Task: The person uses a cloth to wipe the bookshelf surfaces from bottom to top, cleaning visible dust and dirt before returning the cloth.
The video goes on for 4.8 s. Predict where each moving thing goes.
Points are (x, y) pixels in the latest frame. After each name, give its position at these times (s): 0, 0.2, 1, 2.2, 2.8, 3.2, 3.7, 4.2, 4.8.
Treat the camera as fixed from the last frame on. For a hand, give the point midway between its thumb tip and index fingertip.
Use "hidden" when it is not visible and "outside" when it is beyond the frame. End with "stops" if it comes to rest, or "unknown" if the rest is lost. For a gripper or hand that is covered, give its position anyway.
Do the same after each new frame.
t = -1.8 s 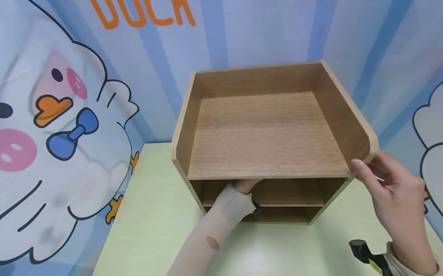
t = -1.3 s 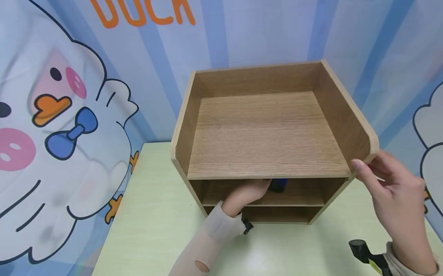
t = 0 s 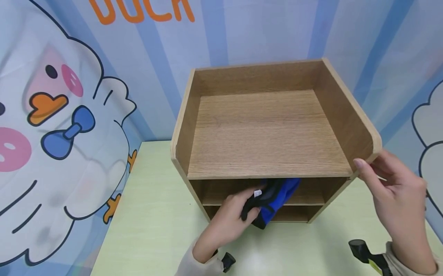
blue cloth with black trim: (273, 199) (272, 200) (270, 212) (280, 247) (279, 246) (277, 246) stops
left hand: (259, 192) (258, 193) (254, 203) (263, 233) (260, 232) (255, 227) (244, 222) (217, 219) (199, 207)
right hand: (347, 149) (346, 149) (346, 152) (344, 156) (344, 157) (343, 160) (345, 172) (346, 191) (318, 224)

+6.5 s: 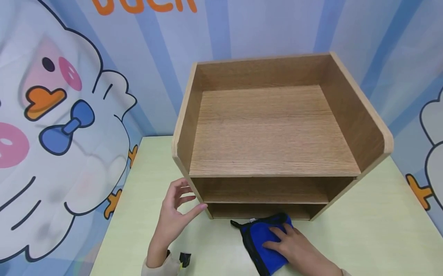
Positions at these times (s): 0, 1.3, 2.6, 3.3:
blue cloth with black trim: (269, 242) (273, 236) (348, 196) (322, 186)
right hand: (266, 240) (271, 229) (336, 202) (308, 185)

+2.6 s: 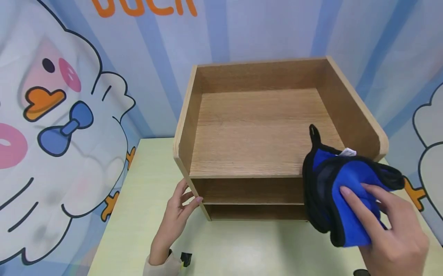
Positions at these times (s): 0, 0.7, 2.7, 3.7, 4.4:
blue cloth with black trim: (346, 195) (321, 186) (212, 186) (326, 180) (317, 167)
right hand: (334, 201) (306, 185) (209, 180) (326, 176) (317, 168)

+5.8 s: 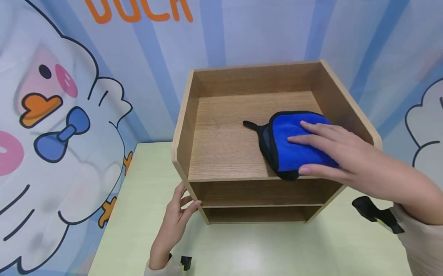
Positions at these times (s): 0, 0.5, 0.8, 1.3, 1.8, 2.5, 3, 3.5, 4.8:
blue cloth with black trim: (298, 143) (297, 148) (294, 147) (270, 148) (230, 151) (218, 150) (239, 143) (297, 123) (293, 109)
right hand: (289, 152) (288, 152) (283, 155) (258, 158) (229, 165) (219, 164) (242, 152) (283, 131) (270, 112)

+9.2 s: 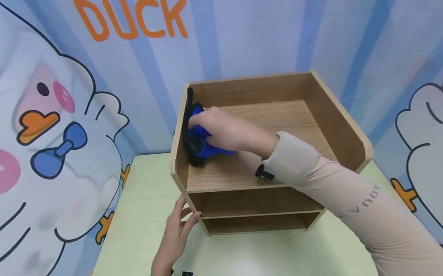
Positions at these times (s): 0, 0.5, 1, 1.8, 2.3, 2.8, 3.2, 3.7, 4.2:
blue cloth with black trim: (204, 136) (198, 158) (200, 170) (211, 138) (215, 116) (219, 104) (244, 99) (288, 89) hidden
right hand: (200, 135) (198, 159) (200, 169) (206, 149) (207, 126) (214, 114) (231, 110) (265, 103) unknown

